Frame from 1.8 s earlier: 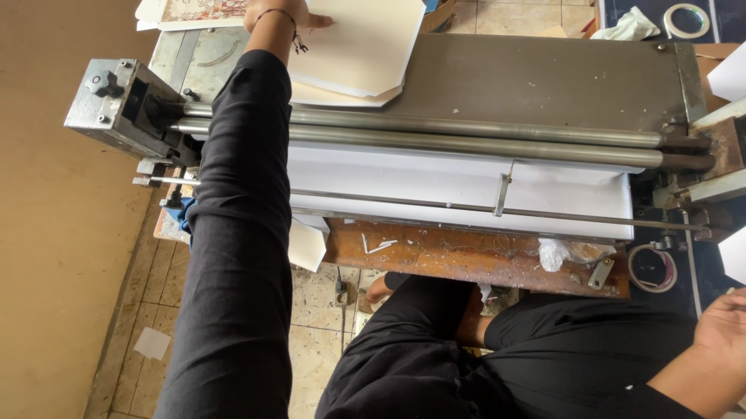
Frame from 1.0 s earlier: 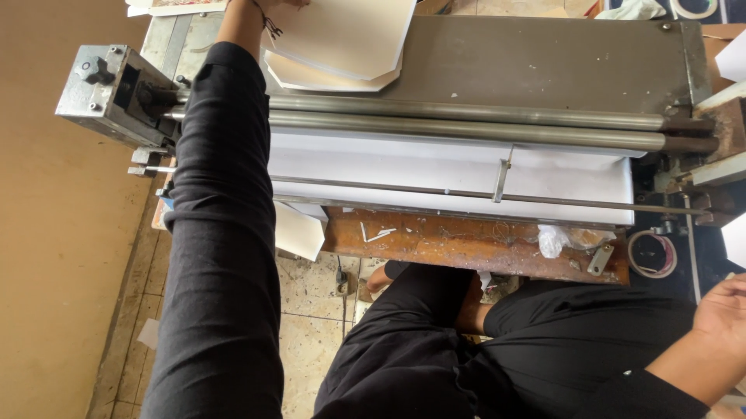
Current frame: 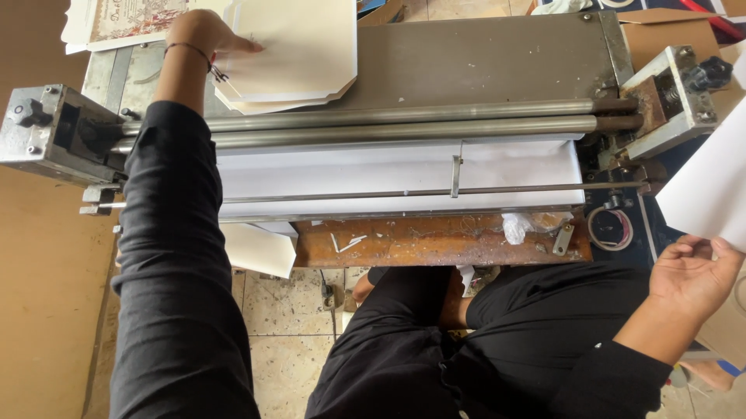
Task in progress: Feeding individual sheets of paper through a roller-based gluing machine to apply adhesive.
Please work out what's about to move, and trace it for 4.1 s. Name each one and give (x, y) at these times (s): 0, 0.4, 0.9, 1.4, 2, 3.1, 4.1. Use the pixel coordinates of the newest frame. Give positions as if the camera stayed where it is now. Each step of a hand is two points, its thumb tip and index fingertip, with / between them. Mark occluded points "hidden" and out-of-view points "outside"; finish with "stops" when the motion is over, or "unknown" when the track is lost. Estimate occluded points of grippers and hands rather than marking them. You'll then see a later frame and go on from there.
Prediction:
stack of cream octagonal sheets: (289, 44) (289, 47) (284, 43) (286, 41) (282, 41) hidden (274, 31)
left hand: (267, 51)/(216, 51) (267, 52)/(212, 46) (262, 53)/(211, 46) (260, 52)/(208, 42) (251, 46)/(208, 43) unknown

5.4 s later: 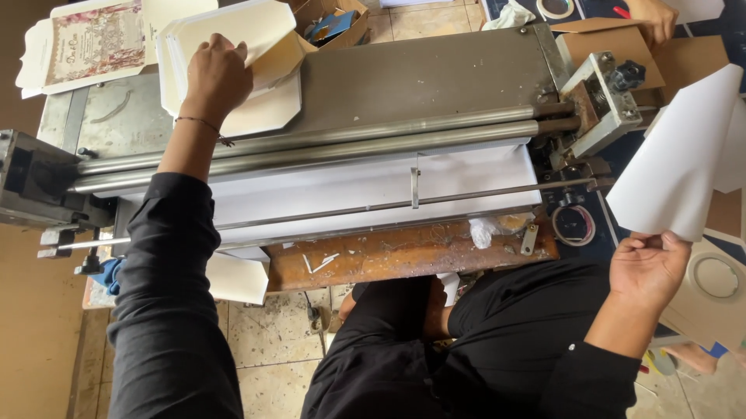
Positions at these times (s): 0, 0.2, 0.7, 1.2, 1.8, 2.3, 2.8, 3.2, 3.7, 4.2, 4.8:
cream octagonal sheet with white back: (254, 42) (258, 35) (395, 130) (409, 127) (394, 128) (381, 131) (390, 130) stops
left hand: (237, 64)/(242, 52) (240, 57)/(253, 45) (382, 168)/(421, 128) (410, 168)/(441, 127) (387, 171)/(422, 122) (386, 169)/(409, 123) (433, 190)/(423, 129) (428, 187)/(424, 127) (425, 186)/(423, 127) (426, 188)/(423, 128) (432, 191)/(421, 128)

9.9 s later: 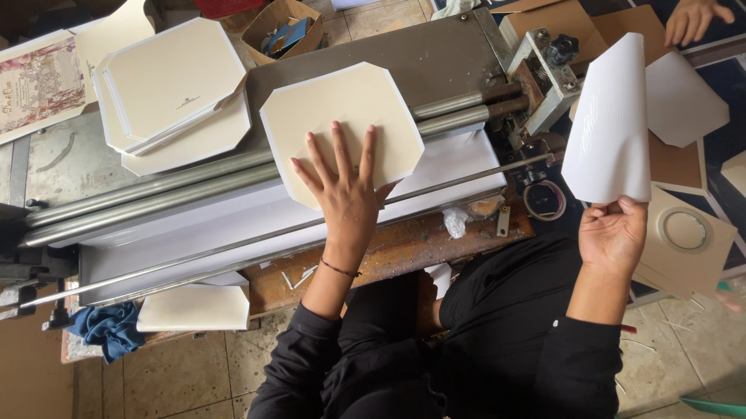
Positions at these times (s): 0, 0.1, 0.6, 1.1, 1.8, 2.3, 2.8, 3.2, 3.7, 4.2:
cream octagonal sheet with white back: (608, 126) (608, 125) (609, 126) (619, 124) (701, 9) (651, 56) stops
right hand: (621, 198)/(628, 195) (621, 198)/(629, 192) (622, 199)/(630, 190) (629, 200)/(635, 197) (718, 64)/(714, 58) (598, 107)/(594, 108) (587, 149)/(588, 134) (552, 190)/(546, 182) (567, 182)/(555, 193) (552, 180)/(543, 209)

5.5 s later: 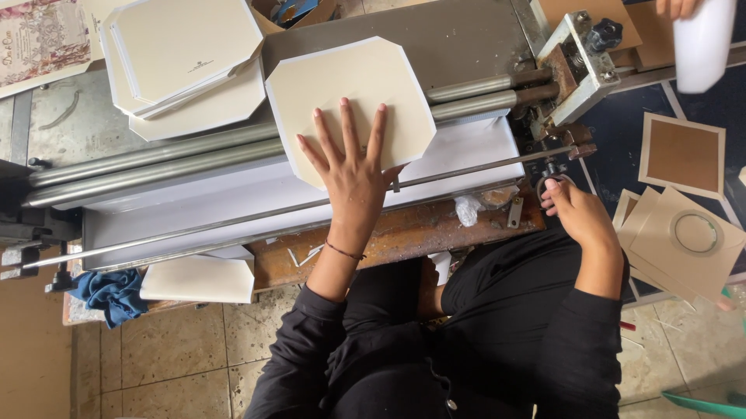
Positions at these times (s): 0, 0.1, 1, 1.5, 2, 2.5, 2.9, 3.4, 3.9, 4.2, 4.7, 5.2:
cream octagonal sheet with white back: (351, 111) (350, 111) (350, 110) (351, 110) (351, 110) (355, 115) (356, 114) (361, 119) (345, 43) (348, 37) (363, 54) (386, 132)
left hand: (403, 169)/(383, 105) (405, 172)/(383, 106) (404, 173)/(382, 106) (403, 172)/(382, 106) (404, 170)/(383, 105) (408, 177)/(388, 113) (402, 179)/(389, 115) (398, 182)/(393, 117) (395, 62)/(362, 59) (416, 29)/(374, 38) (423, 55)/(372, 88) (366, 32)/(322, 52)
right hand: (551, 179)/(543, 201) (550, 180)/(543, 200) (548, 182)/(544, 198) (547, 183)/(543, 200) (546, 183)/(543, 201) (546, 184)/(544, 202) (546, 186)/(544, 203) (544, 187)/(545, 205) (542, 184)/(541, 202) (541, 184)/(541, 202) (556, 176)/(555, 190) (429, 184)/(435, 167)

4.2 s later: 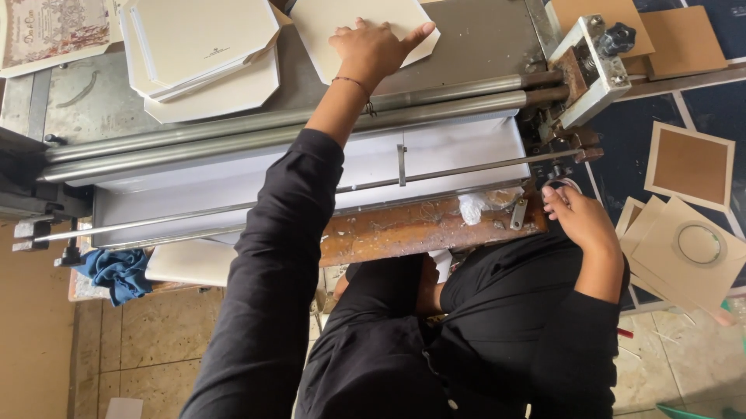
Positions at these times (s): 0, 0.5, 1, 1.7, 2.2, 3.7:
cream octagonal sheet with white back: (364, 30) (378, 48) (396, 126) (497, 115) outside (610, 32)
cream octagonal sheet with white back: (206, 35) (206, 35) (206, 35) (212, 30) (218, 25) (400, 78)
left hand: (432, 26)/(389, 34) (437, 52)/(384, 83) (382, 26)/(337, 44) (290, 68)/(244, 59) (267, 76)/(246, 37) (376, 135)/(422, 110)
right hand: (548, 187)/(547, 206) (563, 180)/(562, 193) (436, 181)/(443, 164) (610, 148)/(605, 150) (720, 12)/(722, 9) (632, 177)/(636, 170)

